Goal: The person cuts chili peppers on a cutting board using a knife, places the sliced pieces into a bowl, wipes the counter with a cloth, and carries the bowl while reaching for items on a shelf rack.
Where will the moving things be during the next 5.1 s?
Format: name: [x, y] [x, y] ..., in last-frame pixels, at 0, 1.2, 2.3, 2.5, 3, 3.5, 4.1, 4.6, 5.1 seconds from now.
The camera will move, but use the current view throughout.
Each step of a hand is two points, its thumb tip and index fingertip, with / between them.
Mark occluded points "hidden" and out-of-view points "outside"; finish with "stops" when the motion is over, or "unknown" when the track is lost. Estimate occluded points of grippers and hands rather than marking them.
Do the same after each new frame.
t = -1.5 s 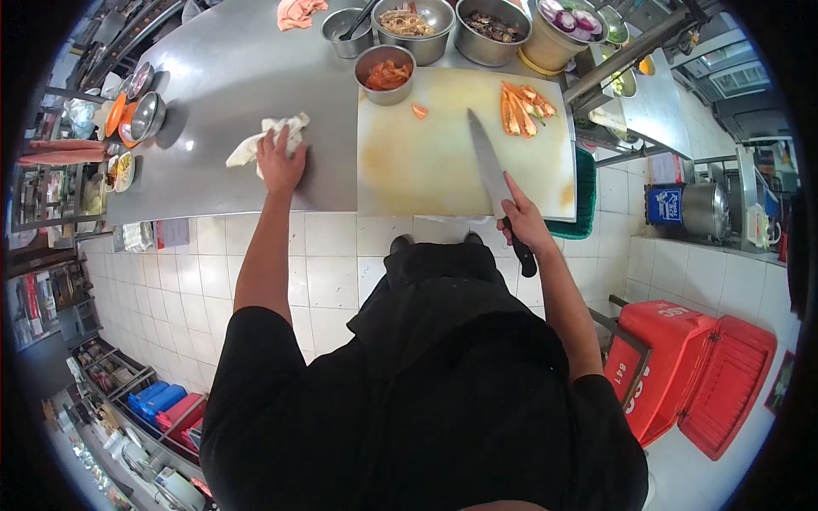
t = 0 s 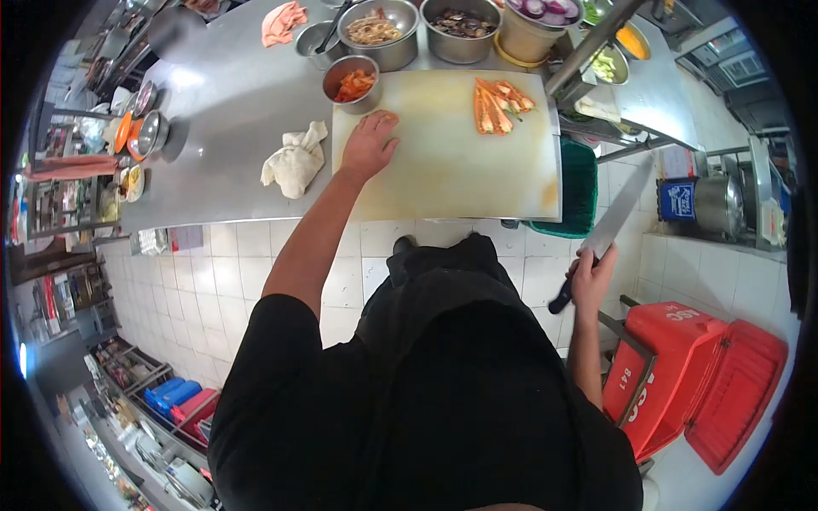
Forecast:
chef's knife with black handle: [610, 227] [503, 190] [511, 211] [505, 210] [493, 215] [464, 214] [454, 214] [594, 209] [554, 248]
orange chili pepper strip: [482, 111] [482, 111] [464, 171] [459, 170] [461, 171] [449, 169] [441, 165] [456, 156] [492, 160]
left hand: [394, 139]/[396, 122] [455, 131]/[448, 122] [442, 174]/[439, 169] [440, 173]/[438, 169] [437, 176]/[435, 174] [424, 178]/[423, 175] [416, 181]/[415, 176] [450, 158]/[446, 143] [481, 149]/[476, 146]
right hand: [585, 249]/[595, 239] [531, 236]/[528, 209] [521, 234]/[523, 202] [513, 236]/[514, 205] [502, 240]/[503, 207] [481, 241]/[475, 211] [471, 240]/[464, 207] [596, 238]/[599, 208] [545, 279]/[554, 262]

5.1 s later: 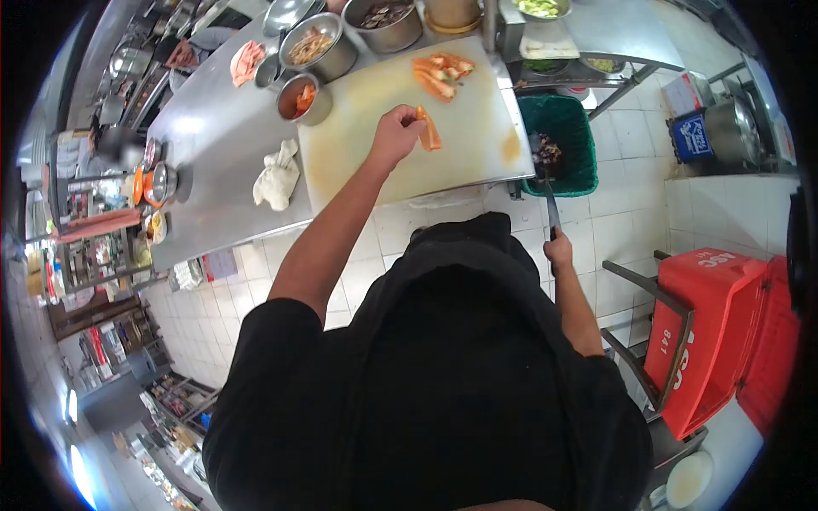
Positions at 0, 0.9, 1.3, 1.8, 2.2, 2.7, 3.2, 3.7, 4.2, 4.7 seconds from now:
chef's knife with black handle: [552, 208] [447, 200] [524, 180] [529, 191] [393, 187] [388, 184] [387, 183] [379, 176] [374, 190] [412, 165]
orange chili pepper strip: [428, 129] [346, 123] [350, 163] [348, 164] [352, 161] [353, 161] [347, 167] [345, 170] [345, 161] [347, 153]
left hand: [423, 123]/[420, 121] [334, 116]/[333, 114] [348, 154]/[348, 148] [350, 180]/[345, 167] [354, 174]/[351, 159] [356, 168]/[352, 157] [345, 179]/[344, 172] [343, 187]/[340, 173] [343, 186]/[341, 178] [342, 170]/[337, 151]
right hand: [549, 242]/[556, 223] [477, 236]/[468, 210] [518, 215]/[518, 212] [511, 235]/[521, 219] [426, 225]/[411, 189] [422, 217]/[403, 181] [431, 207]/[403, 183] [417, 198]/[395, 174] [419, 213]/[393, 189] [433, 193]/[428, 160]

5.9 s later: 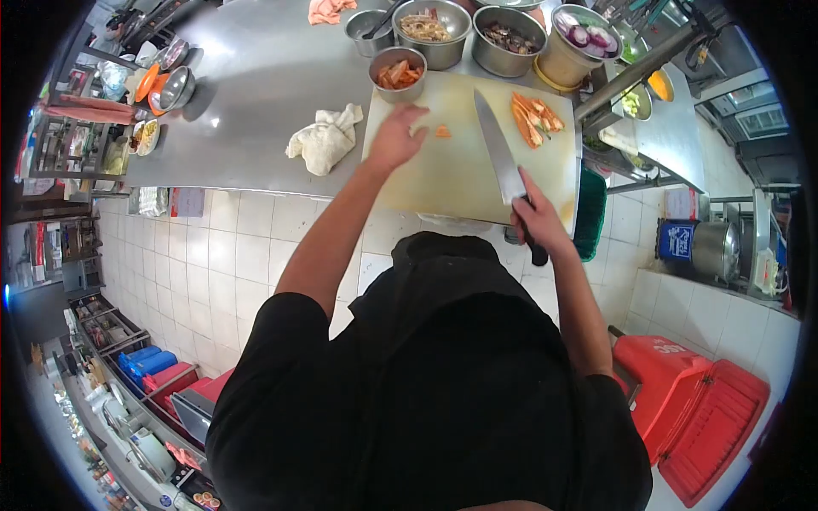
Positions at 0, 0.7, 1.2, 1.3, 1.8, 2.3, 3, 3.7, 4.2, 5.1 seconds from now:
chef's knife with black handle: [505, 169] [520, 168] [546, 208] [540, 215] [556, 216] [534, 214] [522, 206] [505, 207] [600, 229] [600, 251]
orange chili pepper strip: [525, 125] [525, 125] [522, 120] [520, 125] [519, 158] [517, 158] [510, 156] [506, 150] [510, 153] [450, 142]
left hand: [423, 129]/[424, 110] [401, 71]/[403, 62] [518, 138]/[512, 129] [516, 140]/[511, 129] [500, 159]/[500, 156] [496, 161]/[497, 157] [483, 160]/[481, 158] [477, 163]/[478, 158] [502, 145]/[501, 135] [446, 142]/[446, 139]
right hand: [515, 205]/[517, 170] [530, 206]/[536, 167] [550, 259]/[557, 229] [546, 260]/[553, 231] [557, 241]/[563, 218] [539, 239]/[545, 209] [528, 234]/[534, 205] [516, 229]/[519, 197] [597, 255]/[608, 230] [586, 267]/[599, 254]

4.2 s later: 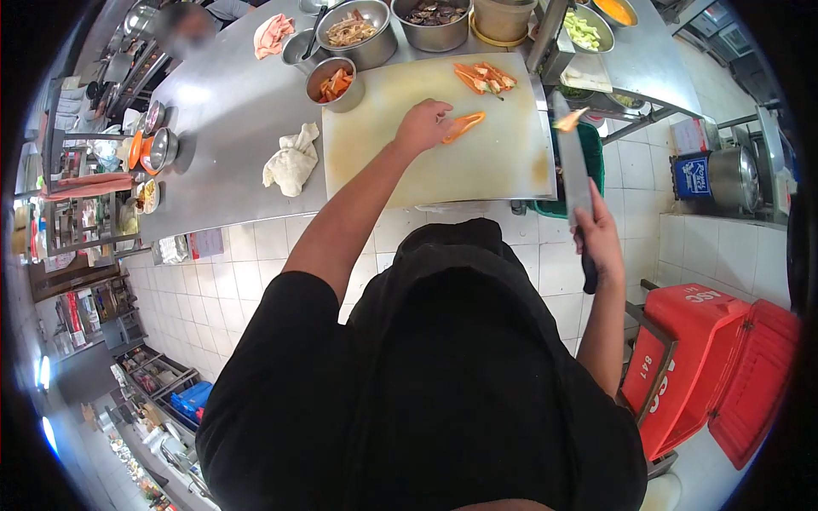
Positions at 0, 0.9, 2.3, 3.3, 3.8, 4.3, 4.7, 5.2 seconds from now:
chef's knife with black handle: [576, 181] [588, 205] [403, 193] [614, 212] [579, 196] [604, 233] [628, 193] [620, 234]
white cloth: [291, 161] [291, 161] [291, 161] [291, 161] [306, 159] [341, 240] [540, 112] [553, 201]
orange chili pepper strip: [463, 126] [396, 134] [323, 142] [377, 161] stops
left hand: [451, 120]/[449, 110] [394, 134]/[391, 132] [315, 147]/[312, 138] [329, 155]/[323, 139] [316, 176]/[307, 159] [340, 250]/[336, 237] [538, 136]/[540, 112] [565, 211]/[568, 198]
right hand: [578, 211]/[587, 180] [575, 226]/[589, 209] [437, 220]/[422, 186] [590, 218]/[602, 214] [557, 221]/[574, 205] [582, 254]/[599, 240] [618, 217]/[625, 199] [615, 266]/[621, 244]

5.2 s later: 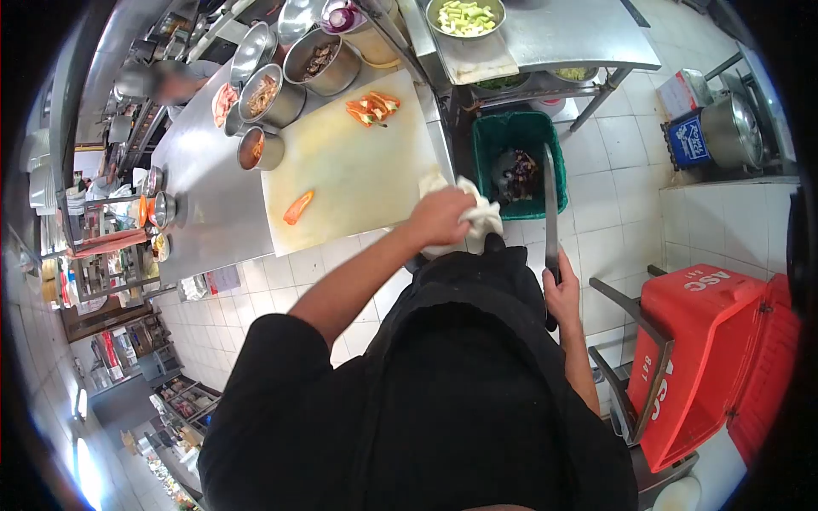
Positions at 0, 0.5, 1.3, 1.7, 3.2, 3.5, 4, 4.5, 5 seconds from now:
chef's knife with black handle: [552, 234] [390, 227] [333, 219] [318, 212] [323, 216] [327, 215] [319, 218] stops
white cloth: [465, 212] [352, 193] [246, 224] stops
orange chili pepper strip: [299, 207] [299, 207] [303, 203] [308, 197] [313, 190] [313, 189] [310, 203] stops
left hand: [466, 223]/[469, 208] [336, 214]/[321, 206] [296, 219]/[294, 207] [301, 215]/[300, 210] [306, 208]/[304, 206] [305, 207]/[303, 203] [299, 221]/[297, 215] stops
right hand: [549, 271]/[557, 244] [441, 249]/[409, 232] [373, 245]/[345, 220] [362, 224]/[328, 212] [364, 235]/[334, 210] [358, 230]/[335, 206] [356, 226]/[326, 214] stops

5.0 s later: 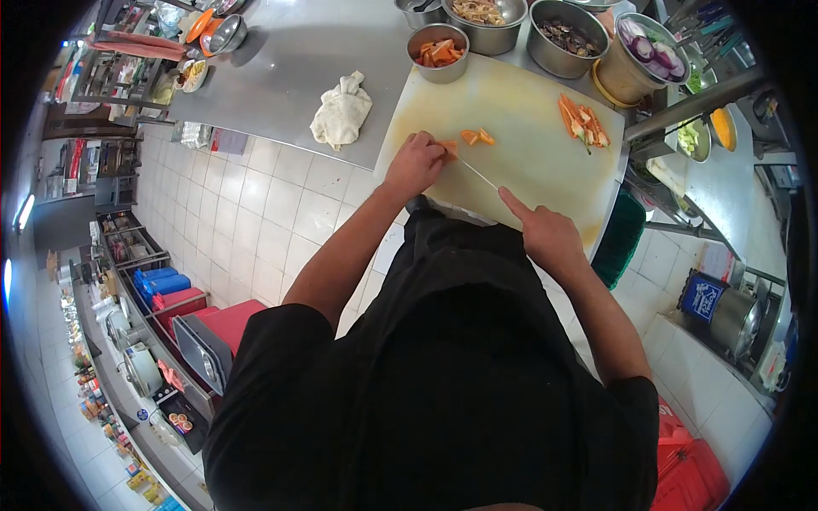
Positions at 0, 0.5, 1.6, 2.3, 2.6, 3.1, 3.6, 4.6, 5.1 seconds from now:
chef's knife with black handle: [492, 185] [478, 189] [497, 186] [489, 82] [528, 139] [516, 172] [531, 172] [597, 250] [604, 279]
white cloth: [341, 111] [341, 111] [341, 111] [341, 111] [339, 105] [359, 93] [319, 105] [306, 106] [306, 106]
orange chili pepper strip: [450, 148] [452, 144] [478, 145] [446, 48] [438, 51] stops
left hand: [441, 161]/[442, 154] [433, 166]/[438, 160] [471, 147]/[480, 128] [430, 55]/[432, 29] [360, 114]/[347, 87] [383, 96]/[394, 79] [320, 118]/[321, 98] [560, 147]/[550, 134] [568, 136]/[558, 126]
right hand: [532, 225]/[506, 189] [517, 235]/[497, 195] [508, 218]/[508, 181] [506, 111]/[499, 68] [538, 175]/[548, 135] [516, 209]/[530, 179] [518, 206]/[522, 193] [581, 285]/[595, 264] [584, 309]/[598, 290]

